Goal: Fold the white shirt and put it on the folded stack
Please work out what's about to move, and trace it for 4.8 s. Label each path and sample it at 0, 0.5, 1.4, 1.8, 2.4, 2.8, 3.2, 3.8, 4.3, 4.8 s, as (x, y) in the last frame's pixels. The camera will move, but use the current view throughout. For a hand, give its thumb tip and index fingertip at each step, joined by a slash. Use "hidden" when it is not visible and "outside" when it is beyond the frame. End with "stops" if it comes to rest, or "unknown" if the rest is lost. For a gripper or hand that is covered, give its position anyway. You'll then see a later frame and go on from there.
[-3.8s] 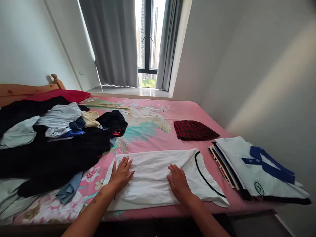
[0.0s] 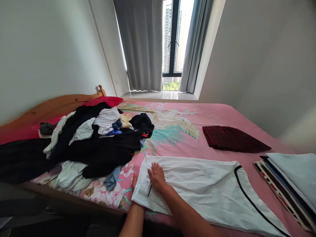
white shirt with black-trimmed collar: (200, 188) (210, 193) (213, 188) (206, 182) (208, 187) (213, 188) (213, 187) (211, 190) stops
left hand: (141, 174)/(153, 167) (145, 167)/(158, 163) (175, 198)/(174, 182) (175, 200)/(174, 181) (170, 196)/(168, 179) (159, 222)/(166, 201) (170, 211)/(175, 201) (171, 211)/(174, 194) (155, 195)/(157, 185) (158, 185)/(161, 174)
right hand: (150, 168)/(153, 163) (234, 221)/(218, 216) (177, 148)/(176, 161) (166, 159)/(167, 161) (168, 163)/(165, 160) (176, 160)/(177, 162) (172, 154)/(172, 153) (165, 165)/(166, 158) (163, 172)/(167, 162) (166, 167)/(169, 159)

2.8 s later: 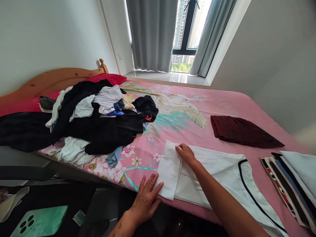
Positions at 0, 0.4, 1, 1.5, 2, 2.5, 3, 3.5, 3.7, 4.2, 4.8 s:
left hand: (156, 199)/(164, 183) (167, 191)/(172, 184) (167, 192)/(172, 178) (153, 176)/(156, 168) (157, 167)/(161, 158) stops
right hand: (177, 146)/(178, 148) (174, 140)/(174, 139) (166, 150)/(167, 143) (163, 156)/(168, 147) (167, 152)/(170, 145) (160, 152)/(167, 144) (159, 154)/(167, 145) (156, 173)/(164, 156) (154, 180)/(163, 159) (166, 165)/(169, 155) (164, 152)/(170, 144)

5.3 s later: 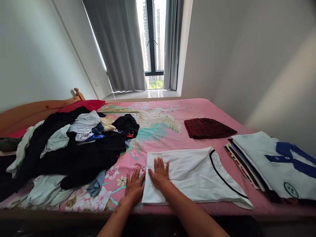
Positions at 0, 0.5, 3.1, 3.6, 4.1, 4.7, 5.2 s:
white shirt with black-trimmed collar: (189, 176) (188, 175) (208, 169) (209, 170) (210, 170) (210, 171) (207, 173)
left hand: (145, 181)/(146, 171) (150, 169)/(156, 169) (227, 174)/(222, 161) (227, 171)/(222, 160) (222, 165)/(216, 154) (228, 171)/(218, 156) (231, 174)/(220, 158)

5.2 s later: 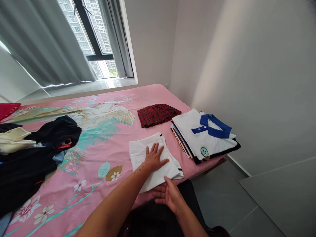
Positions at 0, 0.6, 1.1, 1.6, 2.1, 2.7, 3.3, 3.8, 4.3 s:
white shirt with black-trimmed collar: (155, 161) (155, 161) (155, 161) (155, 161) (155, 161) (154, 168) (108, 143) (127, 180) (127, 179)
left hand: (169, 159)/(163, 146) (155, 174)/(152, 160) (140, 202)/(133, 179) (138, 201)/(138, 180) (146, 191)/(145, 175) (141, 194)/(138, 183) (71, 175)/(80, 171) (91, 229)/(101, 220) (120, 200)/(117, 185)
right hand: (164, 177)/(157, 184) (156, 153)/(155, 145) (157, 154)/(156, 146) (157, 155)/(156, 146) (131, 164)/(127, 156) (136, 152)/(132, 150) (133, 137)/(133, 137) (155, 183)/(147, 185) (127, 192)/(126, 178)

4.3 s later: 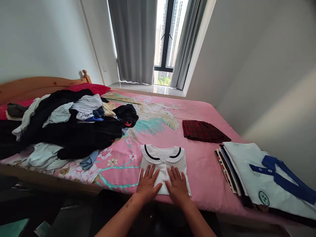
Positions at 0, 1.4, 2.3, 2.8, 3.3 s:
white shirt with black-trimmed collar: (163, 170) (163, 170) (163, 170) (164, 168) (163, 182)
left hand: (160, 182)/(161, 169) (154, 180)/(154, 168) (154, 180)/(154, 168) (142, 184)/(137, 177) (140, 198)/(139, 202)
right hand: (167, 179)/(168, 168) (177, 179)/(181, 169) (189, 190)/(193, 181) (186, 187)/(190, 191) (185, 204)/(185, 203)

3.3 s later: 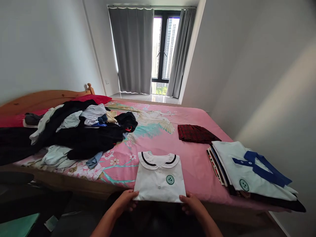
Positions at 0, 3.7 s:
left hand: (139, 189)/(139, 194) (161, 169)/(158, 161)

